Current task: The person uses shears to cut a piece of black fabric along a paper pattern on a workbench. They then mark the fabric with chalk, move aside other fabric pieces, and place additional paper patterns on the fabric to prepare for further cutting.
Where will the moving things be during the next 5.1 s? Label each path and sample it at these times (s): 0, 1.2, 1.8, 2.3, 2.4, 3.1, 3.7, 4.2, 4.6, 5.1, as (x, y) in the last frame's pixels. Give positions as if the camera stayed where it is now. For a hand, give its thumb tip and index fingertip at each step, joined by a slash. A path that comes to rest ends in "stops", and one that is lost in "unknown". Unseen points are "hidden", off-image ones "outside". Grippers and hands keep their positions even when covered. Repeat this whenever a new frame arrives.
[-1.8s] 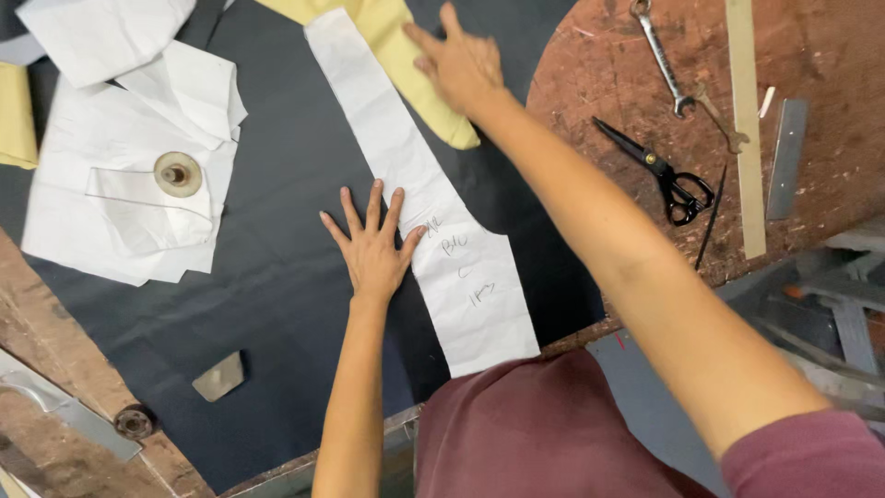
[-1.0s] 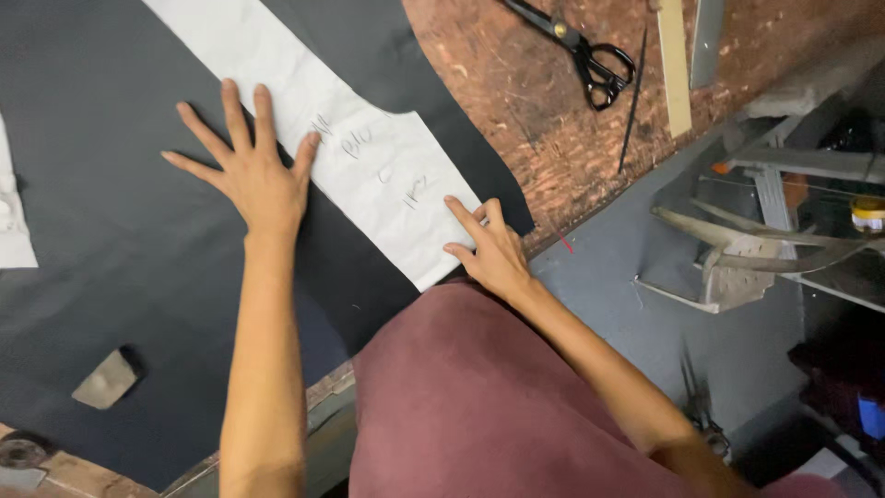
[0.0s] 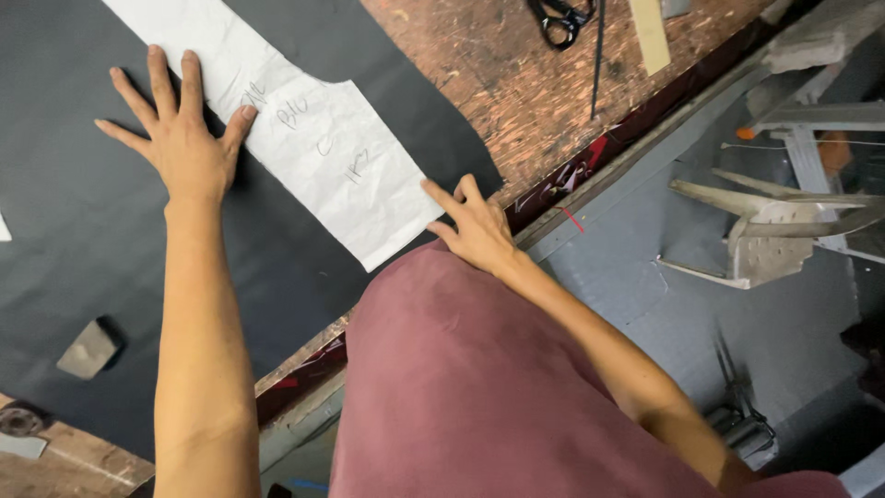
wide white paper pattern with handwriting: (265, 94) (297, 99) (297, 99) (297, 99) (297, 99) (292, 89) (302, 105) (296, 102) (286, 88) (287, 74)
left hand: (261, 109)/(190, 56) outside outside outside outside (240, 92)/(183, 39) (346, 223)/(302, 163) (360, 230)/(312, 171) (298, 134)/(244, 74) (290, 109)/(226, 43)
right hand: (431, 229)/(427, 184) (435, 223)/(422, 188) (445, 225)/(429, 196) (449, 221)/(429, 192) (448, 223)/(429, 195) (423, 202)/(423, 164) (447, 208)/(446, 160) (437, 221)/(427, 176) (431, 228)/(418, 188) (443, 214)/(439, 171)

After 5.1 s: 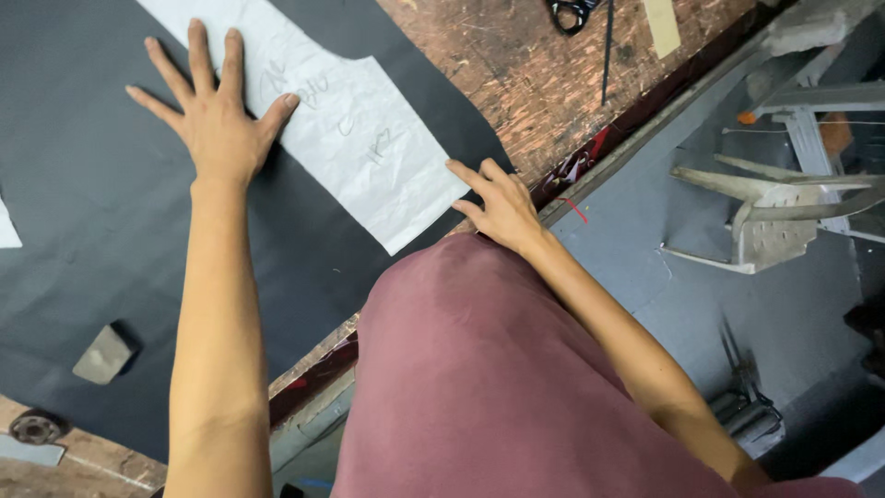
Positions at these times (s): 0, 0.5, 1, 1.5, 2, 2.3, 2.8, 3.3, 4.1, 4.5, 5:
wide white paper pattern with handwriting: (293, 69) (282, 94) (287, 75) stops
left hand: (300, 103)/(233, 38) (291, 126)/(226, 57) (293, 127)/(228, 57) (293, 115)/(221, 41) (287, 111)/(212, 33) (276, 103)/(205, 29) (343, 179)/(301, 133) (126, 174)/(93, 155) outside outside outside
right hand: (457, 205)/(452, 162) (458, 212)/(446, 177) outside outside outside outside outside (395, 118)/(385, 97) (449, 135)/(442, 112) (446, 143)/(438, 122) (447, 143)/(439, 122)

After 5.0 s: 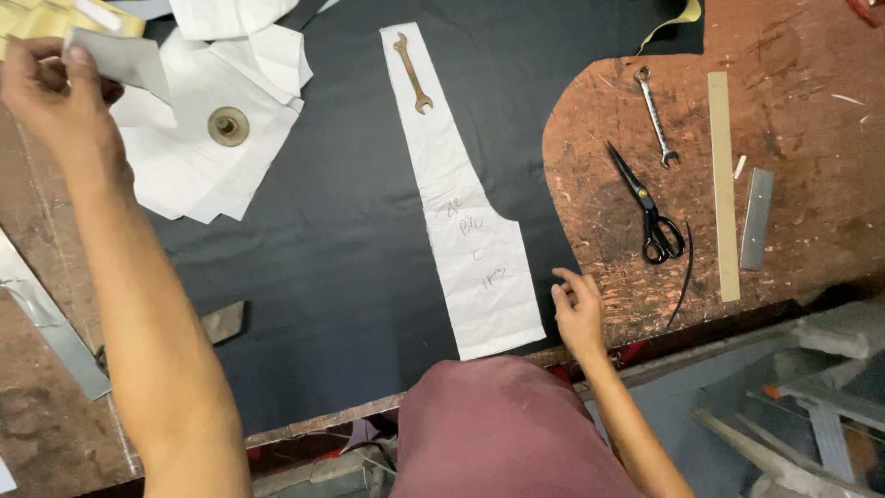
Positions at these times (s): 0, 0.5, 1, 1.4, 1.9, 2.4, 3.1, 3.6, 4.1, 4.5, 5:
narrow white paper pattern: (124, 72) (368, 192) (394, 213) (436, 261) (507, 282) (452, 321) (186, 212) (203, 177) (9, 117) (31, 68) (175, 222)
long creased yellow paper pattern: (62, 19) (62, 19) (62, 19) (62, 19) (62, 19) (62, 19) (62, 19) (62, 19) outside outside (383, 110)
left hand: (82, 49)/(69, 42) (381, 201)/(366, 183) (373, 155)/(372, 131) (267, 219)/(195, 185) (287, 306)/(226, 275) (373, 314)/(349, 273) (84, 190)/(46, 145) (93, 62)/(56, 33) outside outside (306, 134)/(250, 40)
right hand: (554, 287)/(554, 270) (474, 221)/(426, 211) (465, 313)/(445, 265) (548, 313)/(535, 288) (618, 280)/(615, 269) (422, 314)/(405, 281) (411, 289)/(407, 277) (397, 283)/(395, 274) (425, 257)/(421, 250) (405, 253)/(400, 244) (407, 196)/(463, 91)

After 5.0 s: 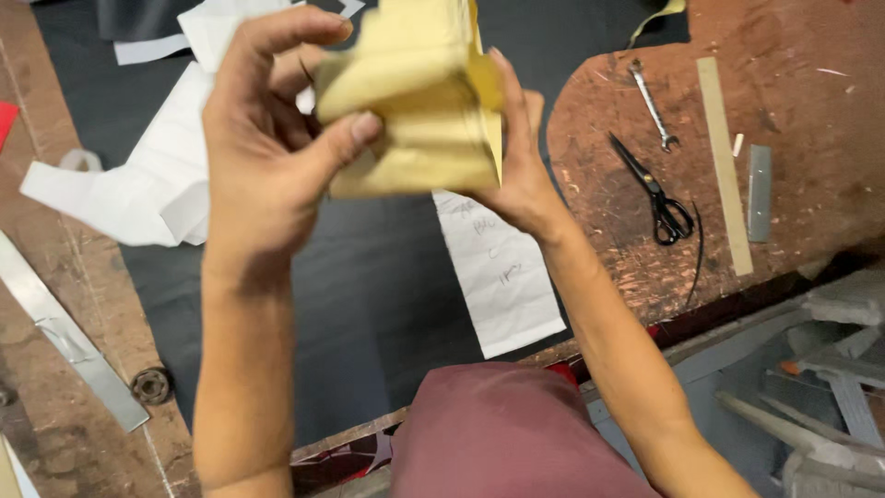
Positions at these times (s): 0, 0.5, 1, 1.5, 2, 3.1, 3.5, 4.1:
wide white paper pattern with handwriting: (470, 208) (470, 208) (470, 208) (470, 208) (470, 208) (248, 180) (247, 230) (247, 230)
long creased yellow paper pattern: (412, 108) (331, 259) (459, 285) (565, 256) (696, 108) (533, 100) (478, 181) (451, 201)
left hand: (374, 119)/(324, 37) (182, 256)/(101, 236) (283, 340)/(246, 322) (426, 375)/(421, 353) (493, 233)/(465, 181) (198, 248)/(164, 249) (410, 246)/(392, 224) (494, 117)/(481, 77)
right hand: (438, 189)/(486, 83) (514, 287)/(519, 281) (623, 248)/(629, 247) (703, 199)/(717, 171) outside (735, 97)/(727, 96) (576, 264)/(577, 262) (572, 298)/(583, 291)

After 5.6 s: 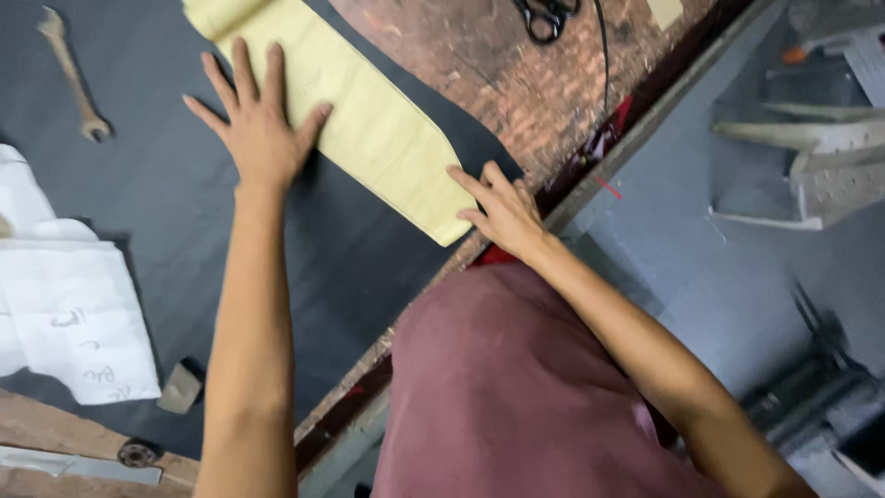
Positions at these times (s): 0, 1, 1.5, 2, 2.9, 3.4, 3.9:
long creased yellow paper pattern: (325, 90) (293, 76) (291, 75) (314, 93) (298, 72) stops
right hand: (461, 216)/(451, 168) (464, 218)/(451, 169) (465, 224)/(450, 170) (466, 227)/(451, 170) (519, 54)/(527, 6) unknown

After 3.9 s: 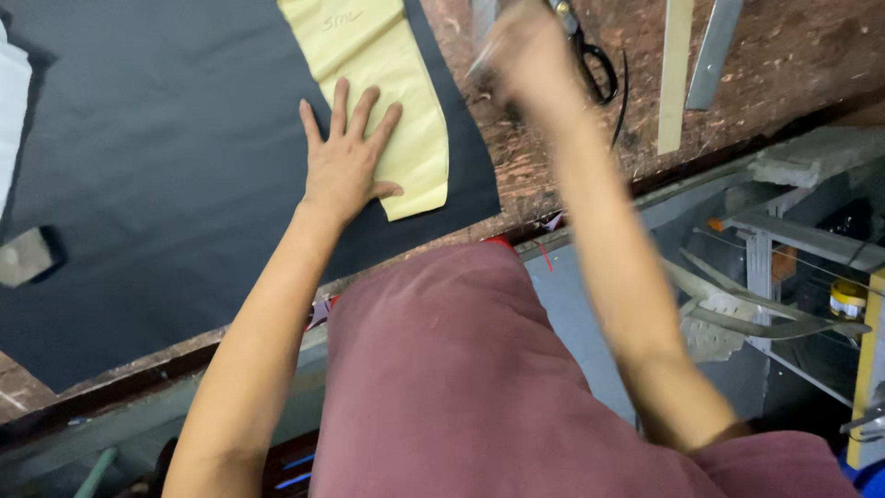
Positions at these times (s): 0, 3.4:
shiny silver combination wrench: (487, 48) (399, 172)
left hand: (399, 194)/(397, 103) outside
right hand: (493, 23)/(498, 18) (680, 26)/(721, 21)

